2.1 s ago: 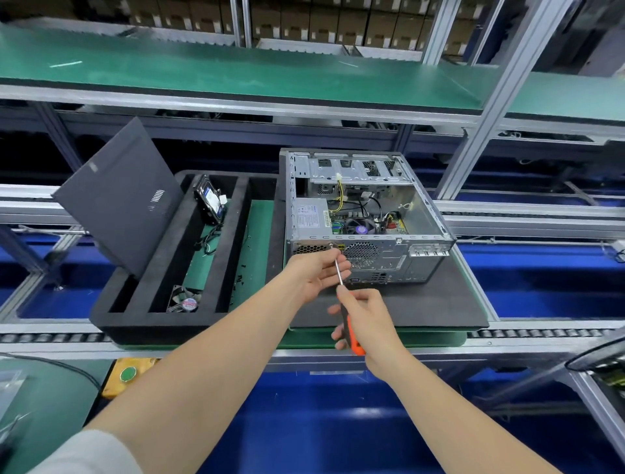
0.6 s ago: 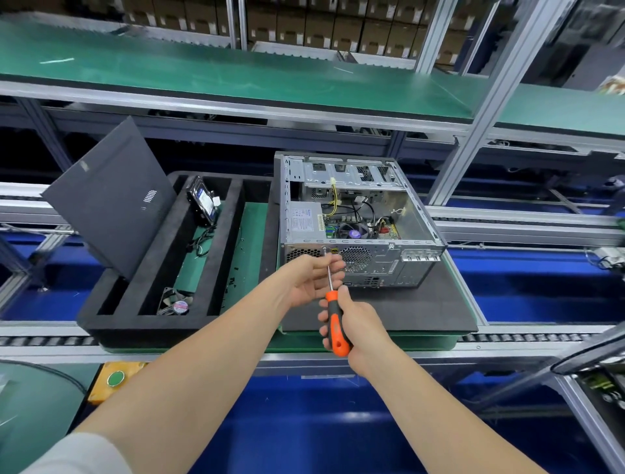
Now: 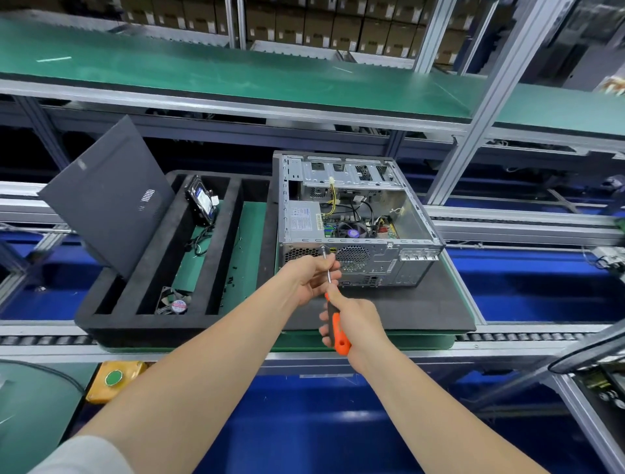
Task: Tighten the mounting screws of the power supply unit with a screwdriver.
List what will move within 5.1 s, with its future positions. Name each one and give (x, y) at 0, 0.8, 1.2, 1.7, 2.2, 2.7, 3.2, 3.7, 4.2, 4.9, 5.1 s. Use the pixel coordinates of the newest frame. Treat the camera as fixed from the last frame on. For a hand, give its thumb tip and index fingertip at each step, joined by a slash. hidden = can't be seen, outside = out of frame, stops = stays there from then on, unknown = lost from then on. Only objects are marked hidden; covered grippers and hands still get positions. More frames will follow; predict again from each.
orange and black screwdriver: (335, 313) (337, 315) (335, 314) (336, 311) (325, 276) (254, 172) (253, 183) (253, 185) (262, 192) (339, 261) (333, 275)
left hand: (335, 259)/(337, 265) (328, 262)/(335, 261) (330, 260)/(334, 263) (337, 255)/(331, 263) (245, 244)/(254, 248) (214, 248)/(222, 244) (244, 243)/(251, 241) (246, 236)/(251, 236) (223, 166)/(230, 164) (300, 220)/(302, 219) (300, 231)/(301, 231)
right hand: (329, 283)/(322, 310) (327, 281)/(327, 309) (327, 281)/(322, 308) (335, 281)/(319, 305) (325, 244)/(313, 268) (247, 168)/(252, 183) (247, 181)/(252, 181) (248, 182)/(254, 184) (256, 192)/(256, 197) (332, 260)/(332, 262) (326, 273)/(326, 280)

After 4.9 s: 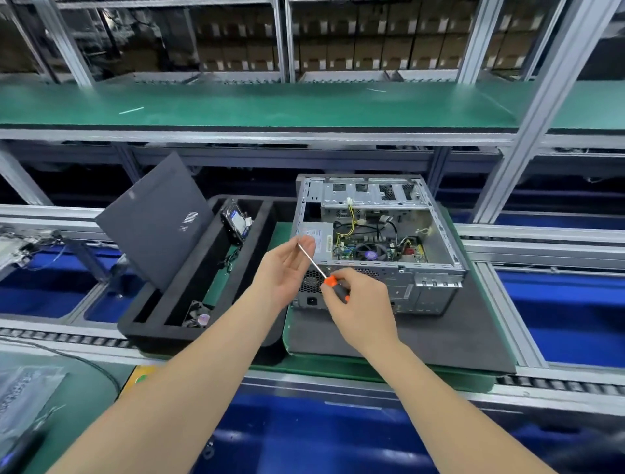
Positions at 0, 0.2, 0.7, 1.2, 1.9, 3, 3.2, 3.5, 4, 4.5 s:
orange and black screwdriver: (334, 284) (327, 299) (303, 323) (299, 322) (297, 322) (295, 336) stops
left hand: (301, 242)/(306, 241) (301, 253)/(304, 252) (298, 284)/(302, 278) (298, 279)/(303, 275) (298, 277)/(301, 276) (305, 284)/(306, 288) (307, 281)/(307, 286) (300, 288)/(308, 286) (309, 280)/(303, 287) (296, 285)/(304, 285)
right hand: (326, 283)/(327, 285) (320, 297)/(320, 304) (299, 322)/(297, 331) (294, 317)/(294, 326) (295, 314)/(290, 325) (306, 317)/(274, 333) (289, 311)/(283, 337) (290, 303)/(281, 332) (294, 304)/(271, 328) (291, 302)/(279, 327)

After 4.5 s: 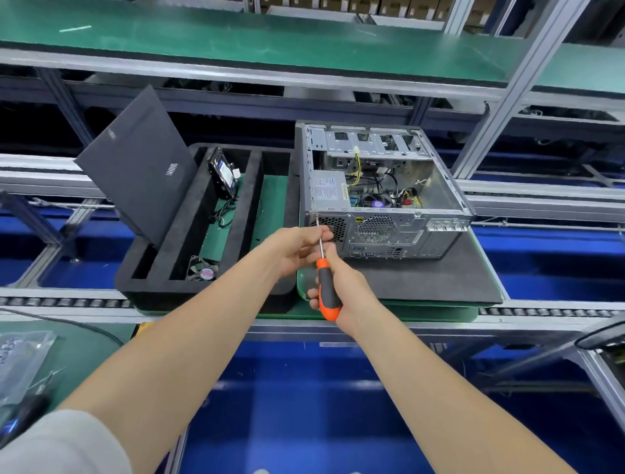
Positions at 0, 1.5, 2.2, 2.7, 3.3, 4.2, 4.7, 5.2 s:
orange and black screwdriver: (325, 279) (311, 255) (264, 153) (270, 161) (271, 162) (274, 159) (356, 194) (382, 246)
left hand: (320, 232)/(328, 232) (272, 201)/(292, 207) (218, 212)/(223, 205) (275, 207)/(275, 200) (275, 196)/(275, 198) (245, 145)/(245, 142) (310, 162)/(309, 161) (340, 203)/(337, 200)
right hand: (323, 247)/(309, 272) (312, 223)/(301, 249) (264, 157)/(257, 151) (269, 165)/(267, 157) (270, 166)/(269, 159) (274, 161)/(266, 153) (358, 200)/(345, 186) (376, 251)/(369, 236)

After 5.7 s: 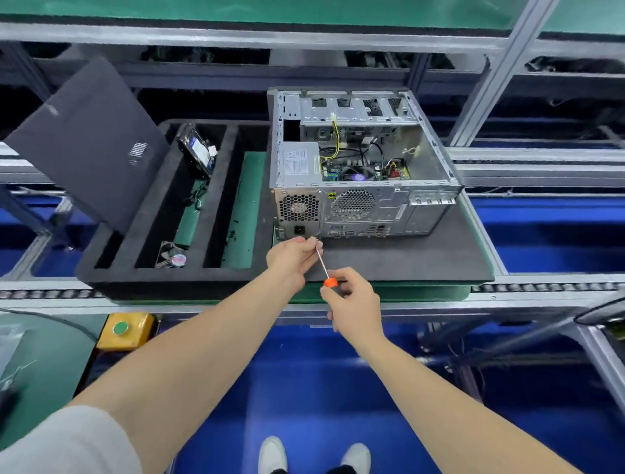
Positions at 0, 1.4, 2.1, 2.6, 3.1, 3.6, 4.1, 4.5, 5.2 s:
orange and black screwdriver: (331, 283) (326, 298) (322, 300) (325, 296) (327, 295) (324, 296) (250, 256) (200, 127) (227, 168)
left hand: (318, 246)/(307, 242) (319, 259)/(312, 249) (320, 255)/(313, 273) (328, 253)/(312, 276) (327, 249)/(312, 276) (321, 254)/(313, 273) (228, 207)/(256, 238) (149, 178)/(167, 190) (201, 200)/(205, 197)
right hand: (327, 291)/(325, 283) (320, 276)/(330, 283) (324, 278)/(314, 296) (334, 279)/(314, 298) (333, 280)/(313, 299) (331, 281)/(310, 299) (256, 250)/(251, 271) (194, 128)/(215, 133) (225, 176)/(238, 169)

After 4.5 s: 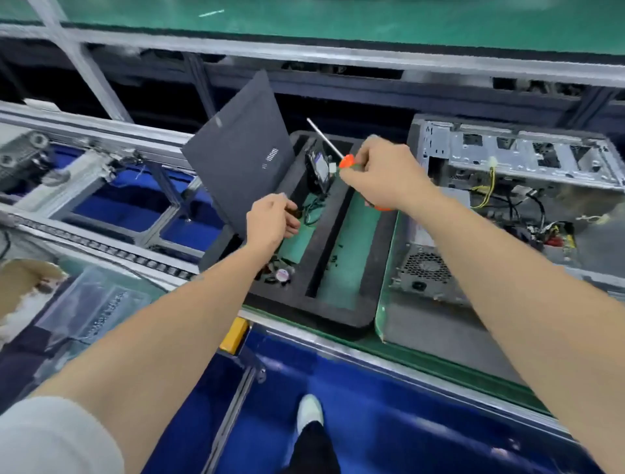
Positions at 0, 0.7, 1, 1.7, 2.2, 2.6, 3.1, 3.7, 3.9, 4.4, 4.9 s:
orange and black screwdriver: (349, 163) (351, 197) (354, 191) (354, 193) (357, 185) (353, 155) (409, 166) (502, 272) (505, 316) (417, 374) (401, 362)
left hand: (281, 198)/(293, 212) (315, 221)/(320, 219) (305, 231)/(314, 228) (335, 275)/(337, 277) (342, 258)/(353, 254) (326, 165)/(318, 163) (357, 148)/(350, 140) (408, 231)/(407, 226) (416, 263)/(414, 258) (404, 305)/(384, 290) (400, 305)/(384, 283)
right hand: (343, 165)/(361, 170) (347, 205)/(362, 200) (350, 198)/(363, 193) (351, 198)/(364, 194) (356, 189)/(368, 187) (352, 156)/(355, 159) (406, 169)/(408, 170) (501, 276)/(496, 274) (503, 320)/(501, 320) (410, 367)/(414, 373) (394, 349)/(397, 356)

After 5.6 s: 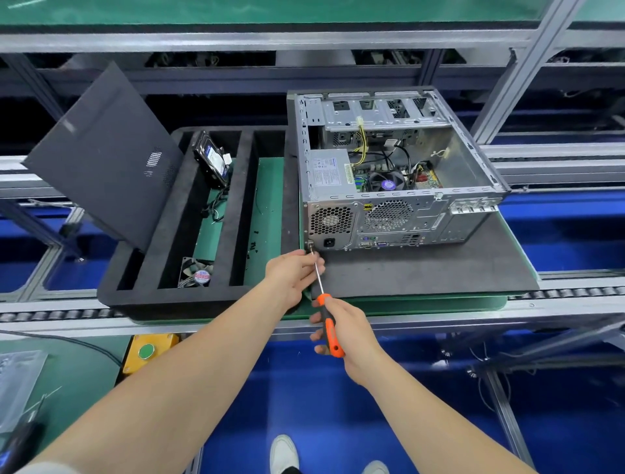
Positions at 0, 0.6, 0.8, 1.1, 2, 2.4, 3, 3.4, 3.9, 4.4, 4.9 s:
orange and black screwdriver: (326, 313) (322, 308) (322, 311) (323, 310) (319, 306) (283, 248) (262, 202) (263, 185) (264, 180) (271, 174) (279, 186)
small black cooling fan: (198, 274) (198, 274) (198, 274) (198, 274) (198, 274) (200, 276) (202, 281) (200, 229) (203, 274) stops
left hand: (317, 261)/(308, 254) (324, 255)/(317, 256) (316, 259)/(322, 259) (315, 263)/(315, 259) (277, 250)/(280, 250) (222, 229)/(230, 224) (196, 263)/(203, 261) (203, 204)/(193, 208) (216, 250)/(209, 253) (211, 200)/(214, 200) (221, 196)/(228, 191)
right hand: (323, 298)/(312, 304) (311, 291)/(311, 309) (324, 289)/(303, 307) (328, 288)/(306, 312) (319, 286)/(311, 308) (280, 247)/(279, 257) (260, 206)/(261, 199) (261, 189)/(262, 185) (261, 185)/(262, 179) (265, 181)/(272, 174) (272, 189)/(282, 178)

